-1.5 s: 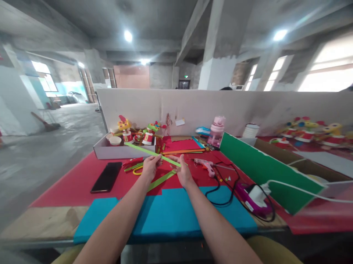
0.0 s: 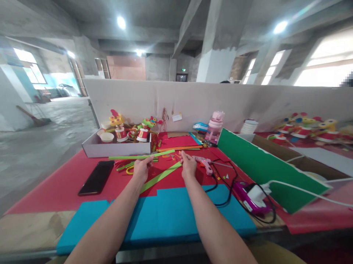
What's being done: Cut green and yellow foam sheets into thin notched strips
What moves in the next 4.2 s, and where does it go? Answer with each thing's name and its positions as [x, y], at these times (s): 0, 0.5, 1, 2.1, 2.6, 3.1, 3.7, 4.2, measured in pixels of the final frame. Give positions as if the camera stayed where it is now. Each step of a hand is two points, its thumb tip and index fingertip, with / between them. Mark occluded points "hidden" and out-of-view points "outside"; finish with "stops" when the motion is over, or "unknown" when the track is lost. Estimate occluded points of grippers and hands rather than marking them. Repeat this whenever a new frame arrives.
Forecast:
narrow light green foam strip: [142, 157] [152, 158] [163, 158] [156, 160] stops
wider light green foam strip: [161, 176] [161, 176] [161, 176] [161, 176] [151, 158] [161, 178] [176, 194] [174, 203]
left hand: [154, 155]/[151, 160] [158, 157]/[157, 160] [142, 152]/[137, 157] [160, 178]/[161, 175] [156, 160]/[153, 156] [171, 169]/[171, 167] [160, 160]/[158, 159] [160, 162]/[158, 162]
right hand: [180, 150]/[178, 154] [165, 156]/[163, 160] [173, 154]/[174, 160] [180, 154]/[176, 154] [180, 152]/[175, 157] [171, 153]/[163, 162] [156, 167]/[154, 175] [155, 170]/[155, 172]

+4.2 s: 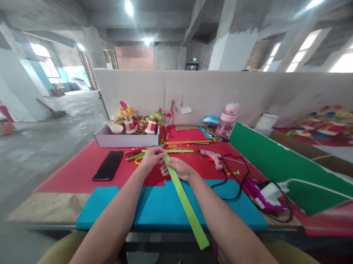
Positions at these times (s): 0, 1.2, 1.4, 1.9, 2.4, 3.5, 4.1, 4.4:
wider light green foam strip: [182, 194] [189, 189] [194, 188] [194, 184] [166, 140] [172, 153] stops
left hand: [169, 154]/[166, 154] [165, 159]/[167, 157] [164, 161]/[166, 160] [162, 157]/[161, 157] [142, 141]/[140, 142] [165, 152]/[165, 151] [165, 153]/[165, 151] [166, 154]/[164, 155]
right hand: [163, 161]/[163, 164] [165, 159]/[164, 164] [165, 160]/[165, 164] [164, 162]/[164, 164] [196, 147]/[194, 149] [167, 154]/[169, 156] stops

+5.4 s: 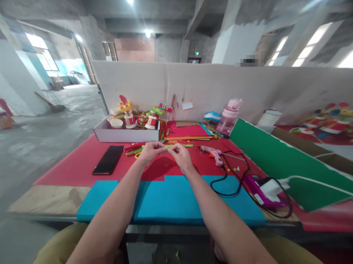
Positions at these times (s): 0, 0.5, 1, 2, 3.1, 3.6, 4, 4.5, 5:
wider light green foam strip: [169, 148] [169, 149] [174, 148] [194, 165] [195, 164] [196, 167] stops
left hand: [168, 149]/[165, 149] [168, 148]/[165, 150] [159, 141]/[157, 142] [168, 145]/[166, 147] [168, 146]/[168, 148] [167, 145]/[166, 145] [165, 144]/[165, 145] stops

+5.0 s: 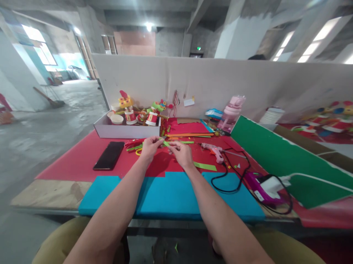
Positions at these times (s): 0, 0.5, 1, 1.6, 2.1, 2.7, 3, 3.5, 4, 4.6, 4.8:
wider light green foam strip: [195, 164] [196, 165] [195, 164] [194, 163] [194, 163] [193, 163] [176, 149] [173, 147] [172, 147] [170, 145] [169, 145]
left hand: [165, 140]/[164, 141] [170, 144]/[167, 146] [170, 145]/[166, 148] [164, 140]/[162, 141] [171, 144]/[166, 149] [170, 144]/[165, 148] [168, 142]/[163, 146] [166, 140]/[163, 144] [167, 140]/[164, 145] [170, 145]/[166, 148] [170, 145]/[166, 149]

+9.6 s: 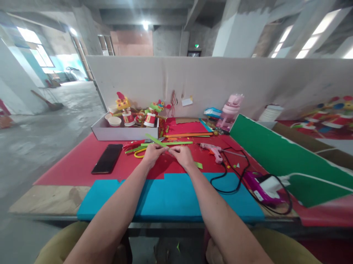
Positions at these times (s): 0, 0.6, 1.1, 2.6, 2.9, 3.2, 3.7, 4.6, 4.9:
wider light green foam strip: [167, 147] [165, 146] [165, 146] [159, 142] [158, 141] [157, 140] [158, 140] [155, 141] [152, 140]
left hand: [169, 148]/[166, 152] [165, 144]/[161, 150] [166, 144]/[162, 150] [165, 143]/[162, 149] [164, 143]/[162, 148] [165, 144]/[164, 147] [166, 144]/[165, 146] [169, 147]/[167, 149] [165, 144]/[164, 145]

